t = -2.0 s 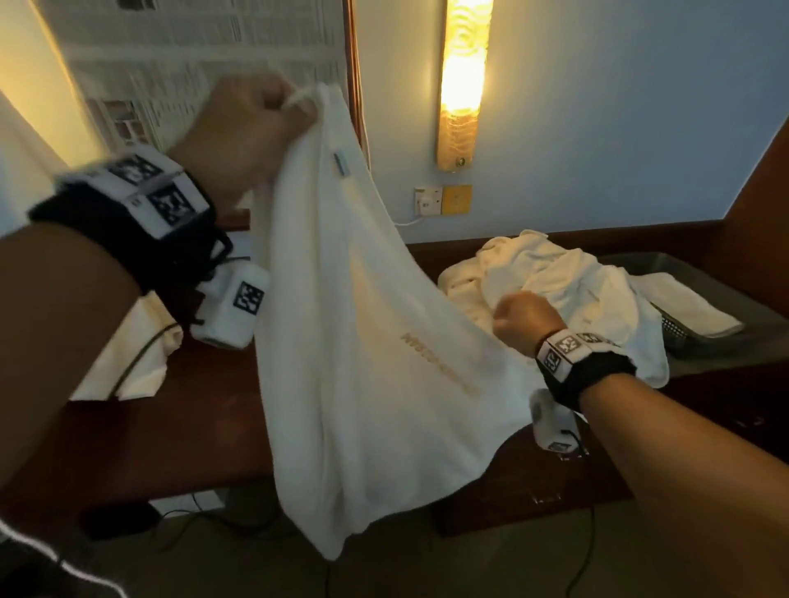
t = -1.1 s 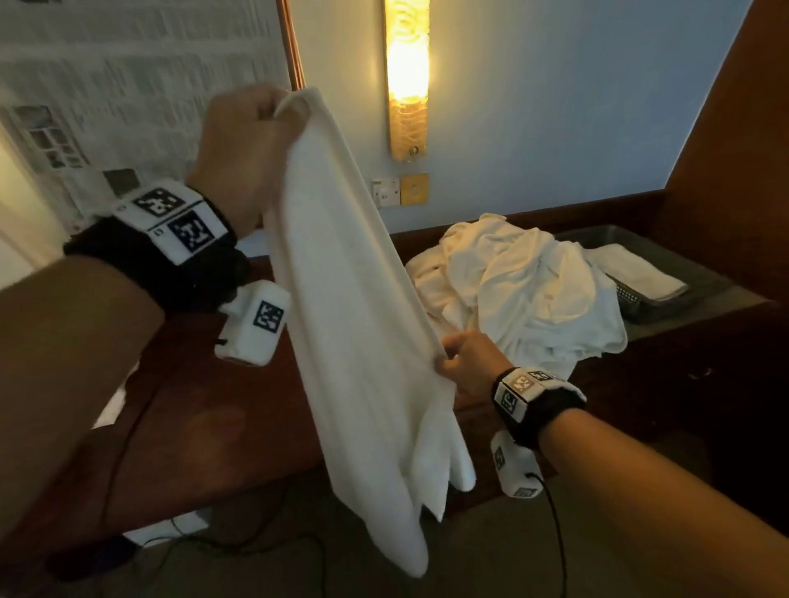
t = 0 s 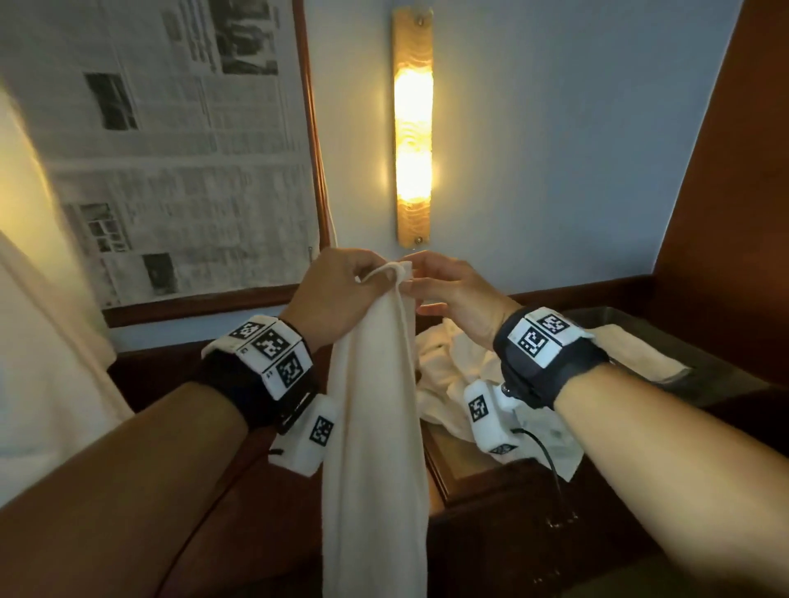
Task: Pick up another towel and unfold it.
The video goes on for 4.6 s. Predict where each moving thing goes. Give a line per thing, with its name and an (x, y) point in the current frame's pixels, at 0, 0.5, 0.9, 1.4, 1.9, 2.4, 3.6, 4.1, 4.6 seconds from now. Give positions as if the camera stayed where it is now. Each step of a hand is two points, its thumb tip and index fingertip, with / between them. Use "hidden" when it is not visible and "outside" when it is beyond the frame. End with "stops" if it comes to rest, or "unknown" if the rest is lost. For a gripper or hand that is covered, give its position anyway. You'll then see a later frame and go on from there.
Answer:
white towel with gold lettering: (376, 450) (383, 395) (417, 334) (441, 310) (424, 313) (433, 357) (355, 358) (273, 395) (201, 461)
left hand: (398, 266)/(398, 283) (384, 195)/(382, 218) (397, 233)/(413, 234) (425, 201)/(431, 221) (355, 249)/(366, 272) (354, 268)/(366, 282) (332, 362)/(317, 375) (144, 410)/(149, 427) outside
right hand: (399, 285)/(390, 273) (392, 201)/(380, 197) (415, 98)/(389, 97) (430, 65)/(403, 68) (469, 93)/(444, 94) (455, 170)/(442, 171) (318, 179)/(306, 173) (306, 193)/(303, 198) (314, 289)/(323, 289)

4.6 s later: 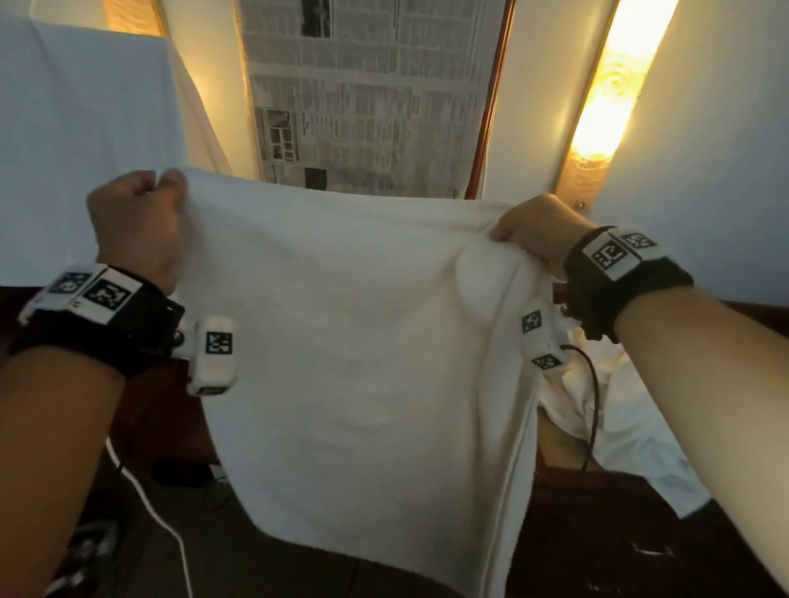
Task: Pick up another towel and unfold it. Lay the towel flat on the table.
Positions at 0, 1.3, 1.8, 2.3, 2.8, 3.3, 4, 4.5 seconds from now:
white towel with gold lettering: (357, 370) (372, 412) (361, 378) (377, 375) (369, 390) (369, 387) (371, 375) (369, 365)
right hand: (493, 235)/(497, 237) (623, 354)/(617, 345) (554, 296)/(544, 291) (468, 320)/(482, 319) (425, 373)/(443, 352) (437, 382)/(449, 363) (433, 384)/(451, 356) (428, 428)/(445, 396)

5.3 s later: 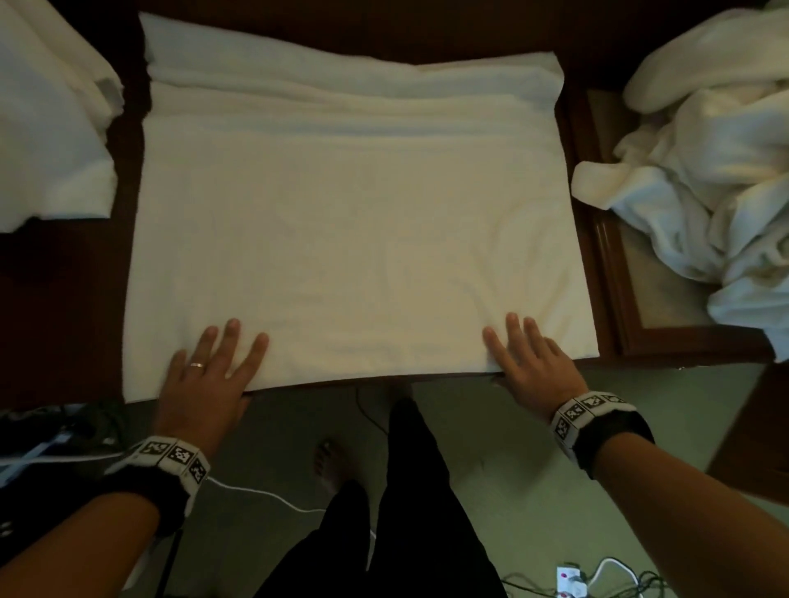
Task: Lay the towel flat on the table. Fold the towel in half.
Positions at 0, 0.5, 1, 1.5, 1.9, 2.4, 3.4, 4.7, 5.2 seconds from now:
white towel with gold lettering: (355, 219) (363, 229) (365, 225) (371, 182) (371, 176) (359, 205) (349, 230) (355, 255) (366, 259)
left hand: (238, 426)/(258, 345) (206, 404)/(234, 350) (168, 330)/(196, 326) (174, 193)/(190, 199) (196, 189)/(193, 150) (274, 315)/(240, 267) (288, 324)/(245, 276) (294, 300)/(266, 298) (251, 148)/(248, 116)
right hand: (503, 401)/(494, 330) (535, 363)/(526, 345) (574, 316)/(563, 316) (561, 194)/(554, 199) (545, 180)/(540, 169) (451, 299)/(470, 248) (515, 285)/(533, 252) (470, 275)/(475, 265) (483, 148)/(470, 120)

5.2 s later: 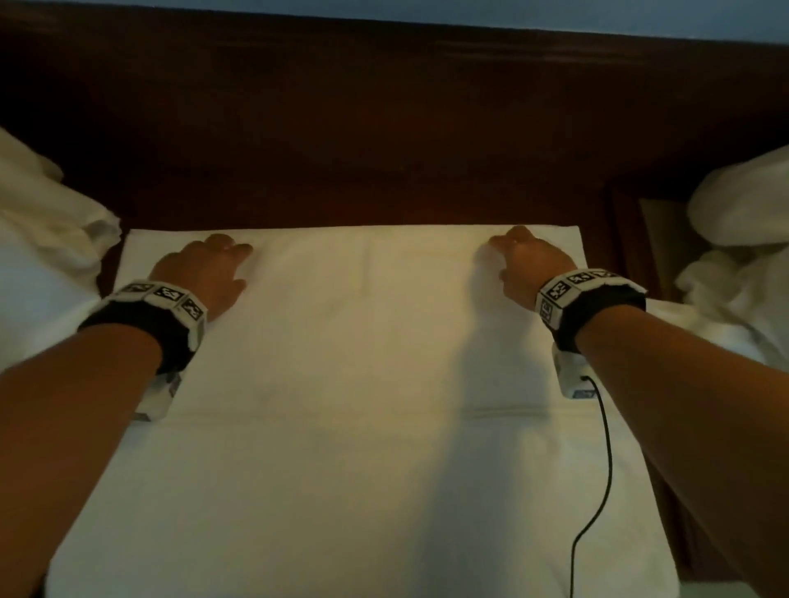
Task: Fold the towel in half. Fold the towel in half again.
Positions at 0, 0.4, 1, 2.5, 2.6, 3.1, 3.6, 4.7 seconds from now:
white towel with gold lettering: (364, 407) (371, 374) (360, 440) (360, 357) (361, 358) (350, 363) (319, 376) (373, 366)
left hand: (244, 280)/(246, 242) (249, 257)/(241, 238) (186, 317)/(178, 309) (274, 445)/(290, 395) (271, 447)/(282, 393) (275, 433)/(243, 410) (292, 439)/(266, 376) (422, 402)/(379, 349)
right hand: (509, 277)/(494, 242) (504, 243)/(508, 222) (569, 304)/(578, 294) (516, 436)/(492, 378) (482, 438)/(451, 381) (415, 434)/(383, 384) (569, 449)/(546, 408) (622, 303)/(628, 289)

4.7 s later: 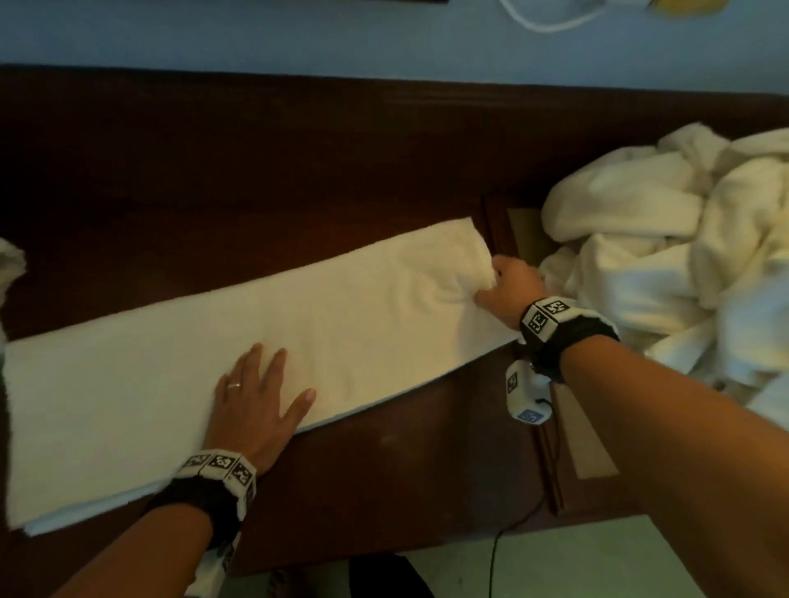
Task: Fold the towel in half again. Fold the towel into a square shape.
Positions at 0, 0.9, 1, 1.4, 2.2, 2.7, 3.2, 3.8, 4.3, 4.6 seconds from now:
white towel with gold lettering: (265, 364) (348, 348) (357, 334) (368, 299) (350, 320) (352, 325) (351, 334) (357, 342) (504, 295) outside
left hand: (309, 390)/(281, 351) (281, 401)/(292, 360) (296, 417)/(308, 369) (311, 370)/(329, 342) (266, 371)/(274, 351) (262, 394)/(269, 381) (287, 368)/(266, 360) (303, 340)/(292, 334) (453, 190)/(421, 173) outside
right hand: (477, 292)/(483, 280) (337, 439)/(327, 405) (360, 419)/(349, 387) (422, 388)/(423, 363) (402, 415)/(408, 397) (389, 429)/(391, 411) (396, 408)/(415, 400) (387, 379)/(416, 372) (592, 319)/(650, 293) outside

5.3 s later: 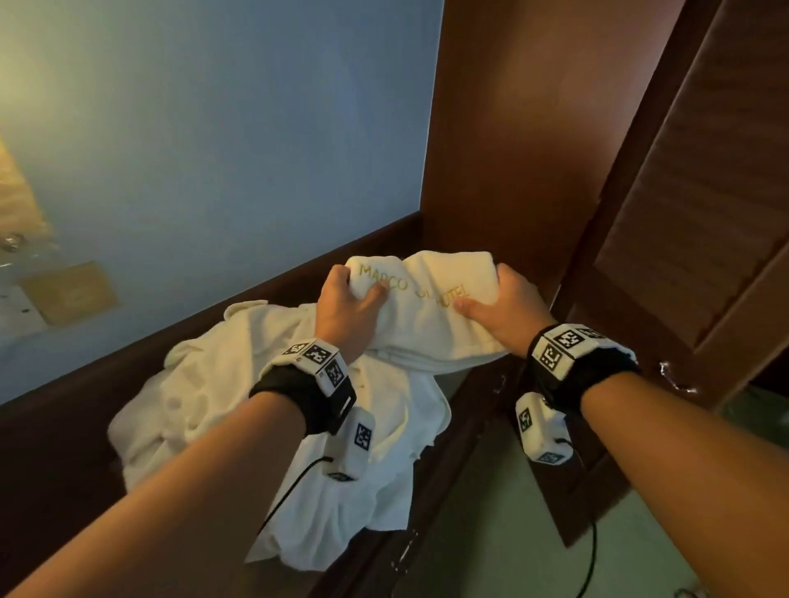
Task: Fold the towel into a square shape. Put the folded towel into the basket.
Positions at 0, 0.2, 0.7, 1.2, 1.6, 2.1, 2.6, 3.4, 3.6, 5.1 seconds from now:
white towel with gold lettering: (425, 308) (439, 266) (434, 237) (429, 233) (424, 280) (433, 275) (426, 293) (425, 289) stops
left hand: (383, 278)/(364, 280) (404, 247)/(387, 247) (418, 247)/(401, 236) (410, 252)/(399, 246) (419, 315)/(405, 318) (399, 282)/(394, 284) (372, 291)/(360, 289) (404, 304)/(374, 289) (414, 310)/(380, 292) (345, 330)/(317, 308)
right hand: (455, 300)/(479, 285) (465, 266)/(486, 254) (458, 240)/(471, 229) (432, 242)/(436, 235) (440, 295)/(442, 292) (428, 271)/(425, 269) (408, 272)/(392, 268) (413, 284)/(400, 277) (419, 287)/(403, 277) (348, 301)/(343, 304)

